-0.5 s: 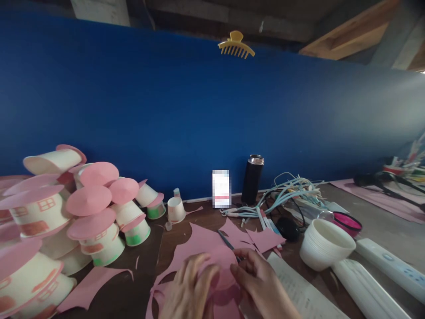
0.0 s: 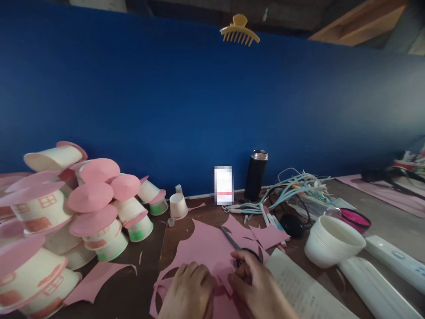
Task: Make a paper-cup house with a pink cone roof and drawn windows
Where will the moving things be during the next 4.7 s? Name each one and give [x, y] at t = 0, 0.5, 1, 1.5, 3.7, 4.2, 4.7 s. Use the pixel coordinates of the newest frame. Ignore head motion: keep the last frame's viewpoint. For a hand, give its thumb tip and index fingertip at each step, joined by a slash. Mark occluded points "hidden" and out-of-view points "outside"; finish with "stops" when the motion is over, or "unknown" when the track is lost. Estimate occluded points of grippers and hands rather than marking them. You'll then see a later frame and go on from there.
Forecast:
pink paper circle: [221, 282] [220, 288] [220, 284] [217, 276] [217, 271] stops
pink paper scrap: [270, 237] [270, 237] [270, 237] [270, 237] [264, 245] stops
left hand: [210, 288]/[210, 290] [209, 287]/[211, 286] [208, 273]/[211, 285] [212, 271]/[210, 284] [207, 274]/[210, 285] unknown
right hand: [232, 273]/[230, 256] [227, 268]/[222, 266] [226, 264]/[223, 257] [329, 225]/[312, 222] [268, 229]/[261, 220] [278, 247]/[264, 236] [279, 231]/[283, 226]

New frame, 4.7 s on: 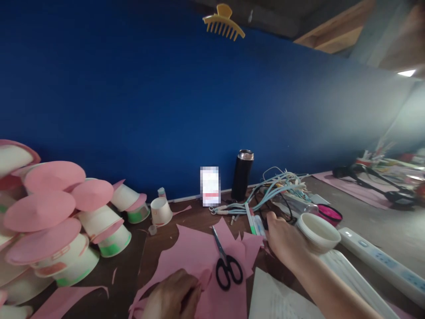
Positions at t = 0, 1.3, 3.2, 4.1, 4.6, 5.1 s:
white glue stick: [260, 227] [218, 258] hidden [204, 277] [213, 269] [204, 281]
left hand: [193, 286]/[196, 298] [190, 279]/[194, 295] [187, 277]/[191, 290] [189, 276]/[192, 287] [190, 275]/[189, 292] [189, 277]/[191, 289]
right hand: [264, 230]/[267, 225] [215, 265]/[218, 267] unknown

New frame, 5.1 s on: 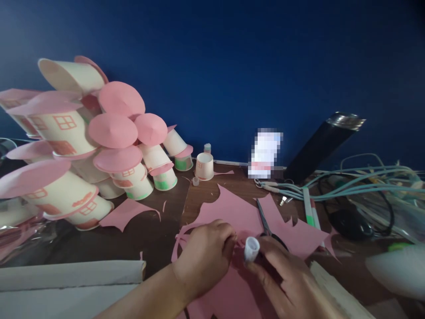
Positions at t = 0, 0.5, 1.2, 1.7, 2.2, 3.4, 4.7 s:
white glue stick: [251, 250] [269, 250] [246, 251] [255, 255] [257, 264] [257, 253] [255, 245]
right hand: [255, 260]/[243, 242] [265, 259]/[257, 240] [255, 263]/[242, 245] [252, 262]/[251, 255] [262, 267]/[250, 264] [256, 256]/[245, 245] [252, 254]/[250, 248]

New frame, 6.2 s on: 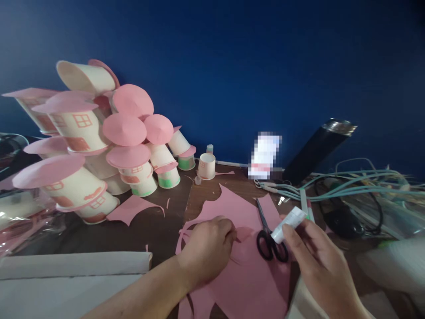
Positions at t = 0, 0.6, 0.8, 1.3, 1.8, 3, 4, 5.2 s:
white glue stick: [288, 225] [264, 239] [258, 240] [259, 240] [249, 234] [255, 237] [261, 241] [300, 213]
right hand: [283, 227]/[281, 230] [261, 247]/[263, 247] [256, 249]/[256, 245] [256, 245]/[257, 248] [245, 244]/[248, 242] [252, 244]/[248, 237] [258, 251]/[256, 246] [297, 209]/[304, 198]

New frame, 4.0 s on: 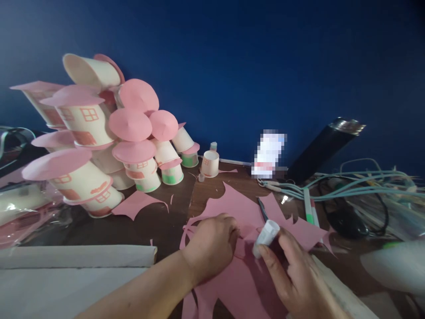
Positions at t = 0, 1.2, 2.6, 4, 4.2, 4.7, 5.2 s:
pink paper circle: [246, 240] [245, 237] [268, 224] [264, 225] stops
white glue stick: [265, 238] [305, 212] [274, 199] stops
left hand: [236, 231]/[234, 241] [235, 229]/[237, 241] [256, 222]/[243, 235] [258, 235]/[248, 249] [259, 235]/[248, 249] [256, 235]/[247, 250] [256, 237]/[247, 253]
right hand: [262, 248]/[259, 243] [301, 207]/[308, 197] [281, 233]/[273, 246] [273, 233]/[274, 250] [274, 233]/[276, 251] [272, 234]/[270, 248] [271, 235]/[267, 247]

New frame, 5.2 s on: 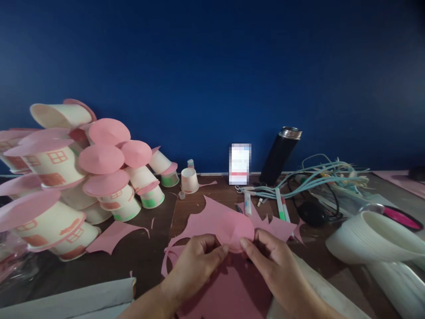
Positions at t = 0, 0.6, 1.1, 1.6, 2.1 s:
pink paper circle: [235, 231] [233, 232] [233, 231] [241, 241] [240, 241]
left hand: [229, 243]/[225, 262] [233, 245]/[226, 260] [232, 244]/[227, 258] [237, 254]/[240, 256] [236, 252]/[236, 262]
right hand: [242, 239]/[242, 251] [240, 241]/[243, 254] [240, 241]/[243, 254] [235, 245]/[230, 243] [237, 242]/[233, 242]

